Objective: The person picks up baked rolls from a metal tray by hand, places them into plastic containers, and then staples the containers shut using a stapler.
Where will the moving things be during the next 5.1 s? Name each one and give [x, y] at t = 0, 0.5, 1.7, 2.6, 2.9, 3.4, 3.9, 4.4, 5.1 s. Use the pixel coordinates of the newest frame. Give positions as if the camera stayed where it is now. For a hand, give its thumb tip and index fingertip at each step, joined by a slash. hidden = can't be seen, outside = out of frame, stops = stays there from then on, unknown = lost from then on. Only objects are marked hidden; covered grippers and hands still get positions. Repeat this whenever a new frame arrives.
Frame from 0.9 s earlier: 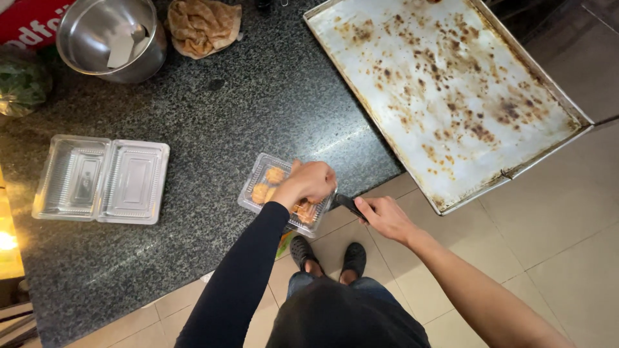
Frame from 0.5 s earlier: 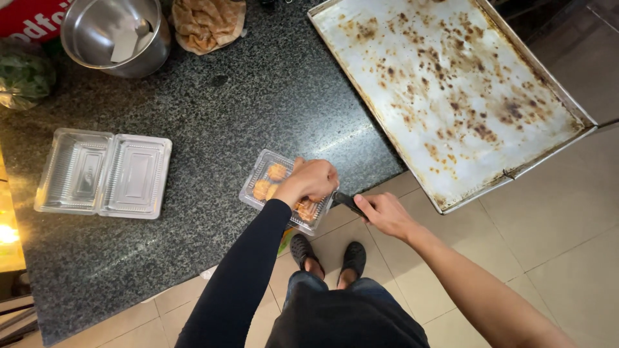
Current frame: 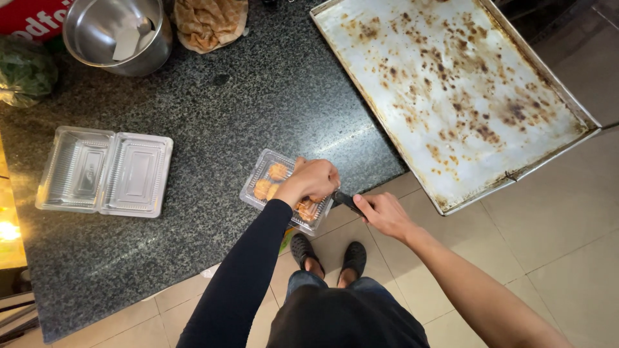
clear plastic container of rolls: [288, 191] [289, 190] [245, 194] [182, 247] outside outside hidden hidden hidden
black stapler: [351, 203] [351, 201] [319, 163] [303, 197] stops
left hand: [335, 183]/[335, 186] [337, 182]/[336, 185] [233, 178]/[221, 186] [170, 248]/[169, 255] outside outside unknown
right hand: [355, 198]/[366, 217] [355, 196]/[367, 217] [317, 170]/[331, 159] [225, 218]/[228, 225] outside/[141, 311] outside unknown

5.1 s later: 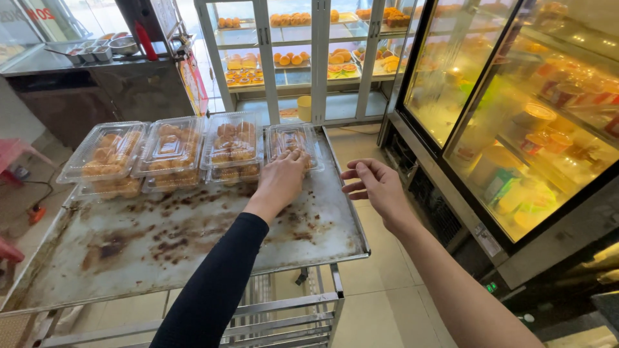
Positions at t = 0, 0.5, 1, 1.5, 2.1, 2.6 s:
left hand: [300, 173]/[306, 154] [371, 194]/[371, 167] outside outside outside outside
right hand: [361, 166]/[350, 168] [405, 183]/[391, 183] outside outside outside outside

